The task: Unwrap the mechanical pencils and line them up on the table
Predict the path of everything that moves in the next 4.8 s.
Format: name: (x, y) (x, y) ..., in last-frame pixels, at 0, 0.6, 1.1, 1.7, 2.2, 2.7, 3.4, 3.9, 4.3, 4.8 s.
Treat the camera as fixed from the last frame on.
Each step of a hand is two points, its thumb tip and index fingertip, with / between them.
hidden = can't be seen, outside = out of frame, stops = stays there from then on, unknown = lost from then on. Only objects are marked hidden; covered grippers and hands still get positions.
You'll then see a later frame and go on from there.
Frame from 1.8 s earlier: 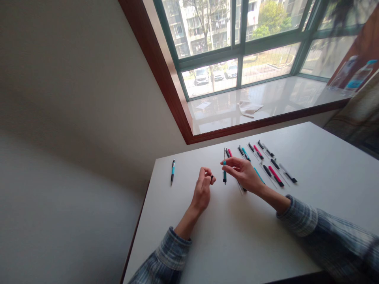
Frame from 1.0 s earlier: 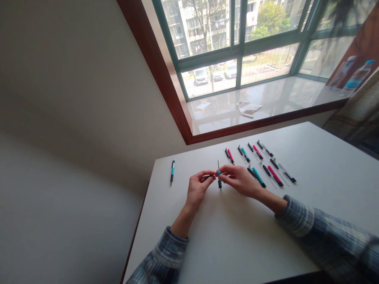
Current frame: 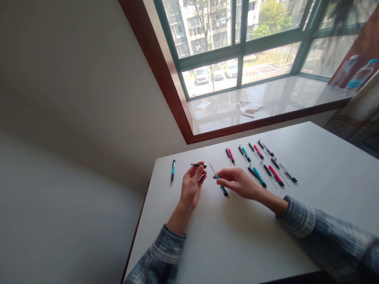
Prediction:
teal pen barrel with refill: (219, 181) (219, 184) (220, 181) (219, 178) (219, 173) stops
black pen grip section: (200, 166) (199, 165) (205, 168) (214, 167) (219, 162) (224, 162) stops
left hand: (204, 167)/(203, 165) (202, 166)/(204, 166) (209, 169)/(210, 169) (219, 177)/(218, 166) (222, 180)/(220, 172) (221, 181)/(222, 174) stops
right hand: (217, 182)/(214, 182) (217, 185)/(214, 186) (217, 181)/(215, 183) (218, 178)/(217, 176) (220, 174)/(218, 170) (224, 165)/(219, 164) (223, 168)/(222, 168) (225, 166)/(219, 163) stops

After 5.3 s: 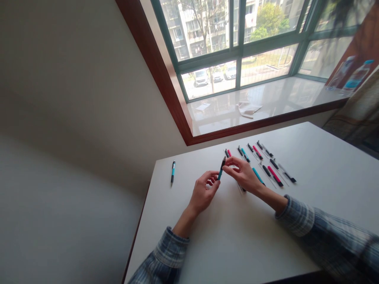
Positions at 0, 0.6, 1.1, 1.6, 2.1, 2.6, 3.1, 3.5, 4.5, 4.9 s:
teal pen barrel with refill: (220, 174) (221, 175) (221, 174) (220, 175) (221, 176) (219, 176) (220, 174) (224, 167) (217, 168) (209, 178)
black pen grip section: (223, 163) (225, 163) (225, 163) (226, 164) (227, 165) (223, 167) (225, 166) (216, 175) (204, 168) hidden
left hand: (221, 181)/(222, 175) (221, 181)/(223, 175) (221, 181)/(223, 175) (221, 179)/(224, 176) (222, 180)/(223, 178) (221, 177)/(226, 183) (221, 177)/(225, 183) (212, 181)/(219, 172) (197, 168)/(203, 168) (201, 167)/(202, 166)
right hand: (223, 167)/(223, 166) (223, 168)/(224, 167) (223, 167)/(221, 165) (222, 170)/(222, 172) (221, 170)/(224, 173) (220, 173)/(219, 175) (220, 171)/(221, 174) (229, 160)/(225, 163) (226, 167)/(221, 166) (219, 190)/(216, 186)

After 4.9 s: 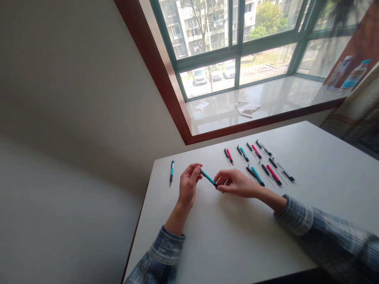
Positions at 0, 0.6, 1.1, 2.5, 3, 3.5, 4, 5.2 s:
teal pen barrel with refill: (208, 177) (189, 173) (169, 172) (169, 171) (172, 171) (188, 167) (186, 167) (185, 168)
teal and black pen: (172, 171) (172, 171) (172, 171) (170, 171) (173, 170) (186, 167) (183, 168) (182, 167)
left hand: (200, 166)/(202, 166) (168, 167)/(172, 166) (160, 174)/(163, 170) (165, 172)/(165, 169) (168, 172)/(168, 171) (181, 170)/(182, 171) (178, 172)/(179, 171) (179, 172)/(179, 167)
right hand: (218, 189)/(215, 186) (196, 186)/(192, 178) (172, 179)/(169, 172) (172, 180)/(168, 179) (173, 178)/(171, 178) (185, 178)/(183, 176) (186, 178)/(182, 176) (185, 175)/(184, 169)

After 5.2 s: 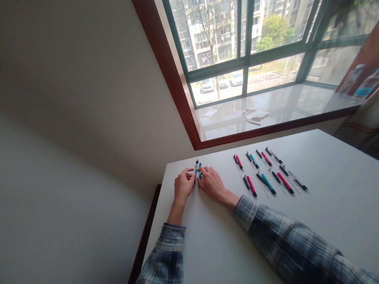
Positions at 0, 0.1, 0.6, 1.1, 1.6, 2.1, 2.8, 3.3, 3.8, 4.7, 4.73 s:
pink pen barrel: (252, 186) (252, 186) (252, 186) (252, 186) (252, 186) (252, 186) (252, 186) (252, 186) (246, 185) (228, 178) (228, 178)
left hand: (194, 175)/(195, 170) (195, 175)/(196, 172) (197, 176)/(198, 174) (198, 176)/(199, 173) (198, 175)/(199, 173) (198, 175)/(199, 172) (194, 173)/(195, 169) (206, 176)/(209, 174) (222, 183)/(226, 181) (232, 182)/(233, 182) (232, 182)/(233, 182)
right hand: (200, 178)/(199, 173) (200, 178)/(199, 172) (200, 178)/(199, 174) (201, 177)/(199, 174) (200, 177)/(200, 174) (200, 177)/(199, 174) (231, 165)/(225, 160) (248, 194)/(237, 168) (251, 199)/(236, 170) (239, 187)/(233, 171) (241, 184)/(234, 172)

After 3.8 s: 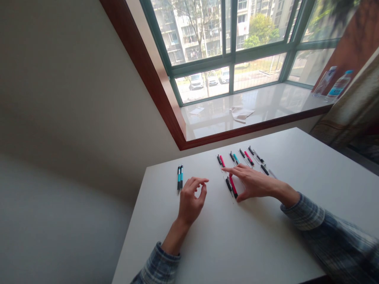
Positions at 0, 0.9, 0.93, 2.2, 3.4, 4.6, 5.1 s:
pink pen barrel: (233, 187) (213, 179) (212, 179) (215, 192) (220, 193) stops
black pen grip section: (229, 185) (229, 185) (229, 185) (229, 179) (214, 189) (216, 189) (217, 189)
small metal pen tip: hidden hidden hidden hidden (230, 171) (224, 184) (224, 184)
left hand: (205, 185)/(210, 183) (217, 183)/(218, 184) (217, 184)/(219, 184) (216, 192)/(221, 181) (215, 190)/(216, 186) (219, 190)/(217, 189) (220, 191)/(218, 189)
right hand: (239, 202)/(222, 169) (225, 190)/(217, 171) (227, 186)/(219, 171) (231, 188)/(226, 175) (234, 176)/(230, 173) (226, 185)/(222, 182) (225, 186)/(223, 184)

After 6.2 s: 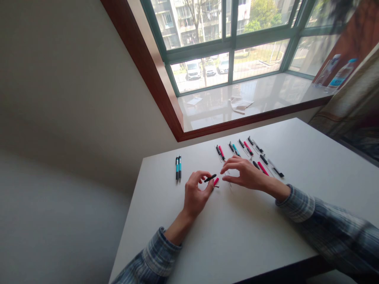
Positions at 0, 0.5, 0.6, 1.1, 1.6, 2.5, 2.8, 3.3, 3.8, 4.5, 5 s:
small metal pen tip: (217, 187) hidden hidden hidden hidden (221, 175) stops
right hand: (223, 179)/(222, 175) (218, 196)/(213, 195) (217, 194)/(214, 196) (219, 191)/(217, 192) (220, 191)/(218, 194) (222, 176)/(220, 176) (221, 178)/(219, 176) (221, 175)/(221, 179) stops

